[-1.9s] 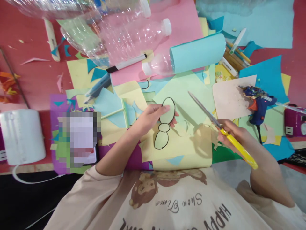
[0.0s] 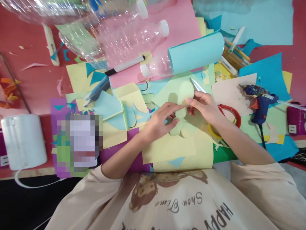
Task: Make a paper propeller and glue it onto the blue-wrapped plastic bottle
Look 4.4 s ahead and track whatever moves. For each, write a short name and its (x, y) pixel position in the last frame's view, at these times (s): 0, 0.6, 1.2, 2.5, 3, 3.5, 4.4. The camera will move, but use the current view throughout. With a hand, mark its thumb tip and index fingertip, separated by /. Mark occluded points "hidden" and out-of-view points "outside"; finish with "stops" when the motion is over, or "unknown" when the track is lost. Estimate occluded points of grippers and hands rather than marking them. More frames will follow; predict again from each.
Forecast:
light green paper propeller: (181, 112) (176, 107) (176, 107) (175, 109) (176, 111) stops
dark blue hot glue gun: (262, 100) (262, 100) (262, 100) (262, 100) (274, 100) outside (213, 125)
left hand: (178, 119)/(187, 108) (174, 115)/(179, 100) (174, 115)/(178, 99) (173, 118)/(176, 101) (173, 121)/(177, 104) (172, 122)/(176, 104) (172, 123)/(175, 101)
right hand: (185, 100)/(190, 105) (194, 94)/(186, 93) (190, 96)/(186, 95) (248, 110)/(258, 112) (264, 110)/(268, 108) (300, 112)/outside (200, 131)/(201, 134)

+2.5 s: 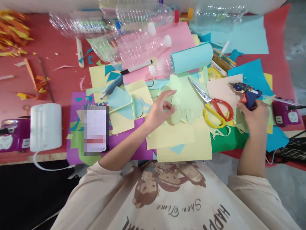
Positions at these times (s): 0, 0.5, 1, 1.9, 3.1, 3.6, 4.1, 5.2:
dark blue hot glue gun: (249, 95) (258, 93) (288, 92) (206, 107) (203, 107) (205, 107) (207, 106) (207, 103)
right hand: (239, 105)/(248, 106) (252, 103)/(255, 101) (277, 98)/(284, 96) (197, 116)/(198, 121) (193, 117)/(197, 121) (195, 117)/(198, 123) (198, 117)/(201, 122) (198, 114)/(200, 118)

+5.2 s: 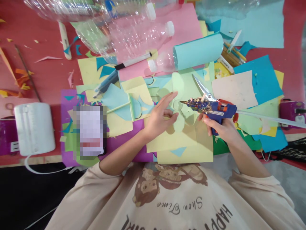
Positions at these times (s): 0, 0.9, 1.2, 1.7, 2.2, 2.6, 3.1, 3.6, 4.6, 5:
light green paper propeller: (177, 104) (177, 103) (177, 103) (177, 104) (176, 102) (175, 102) (174, 101) (158, 89) (171, 99) (174, 102)
dark blue hot glue gun: (215, 109) (212, 111) (211, 114) (210, 117) (231, 107) (256, 97) (255, 97) (252, 93) stops
blue-wrapped plastic bottle: (188, 54) (188, 54) (188, 54) (188, 54) (188, 54) (188, 54) (188, 54) (187, 56) (214, 108) (215, 109)
left hand: (175, 114)/(179, 92) (174, 113)/(179, 92) (174, 113)/(178, 92) (174, 113)/(178, 92) (174, 112)/(176, 90) (173, 111)/(174, 90) (172, 110)/(172, 89) (160, 98)/(154, 74) (167, 108)/(170, 84) (169, 111)/(175, 88)
right hand: (202, 118)/(204, 122) (200, 119)/(201, 123) (199, 122)/(201, 125) (199, 124)/(201, 126) (220, 114)/(221, 118) (253, 102)/(255, 104) (262, 91)/(262, 93) (191, 68)/(188, 36) (217, 117)/(223, 97) (217, 117)/(223, 99)

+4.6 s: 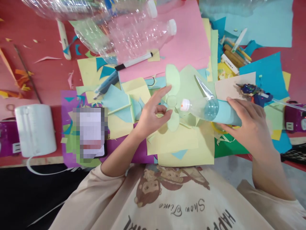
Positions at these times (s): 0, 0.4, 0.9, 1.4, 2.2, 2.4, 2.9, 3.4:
blue-wrapped plastic bottle: (218, 111) (218, 112) (217, 112) (213, 111) (210, 111) (210, 113) (204, 119) (204, 119)
left hand: (168, 110)/(172, 86) (171, 114)/(177, 91) (171, 114)/(178, 92) (171, 115)/(180, 93) (174, 115)/(180, 93) (169, 104)/(167, 84) (168, 99)/(175, 107) (170, 100)/(174, 107)
right hand: (220, 119)/(227, 99) (220, 120)/(227, 102) (219, 120)/(224, 102) (220, 118)/(221, 100) (217, 119)/(216, 99) (214, 121)/(217, 101) (208, 126)/(212, 107) (206, 127)/(210, 107)

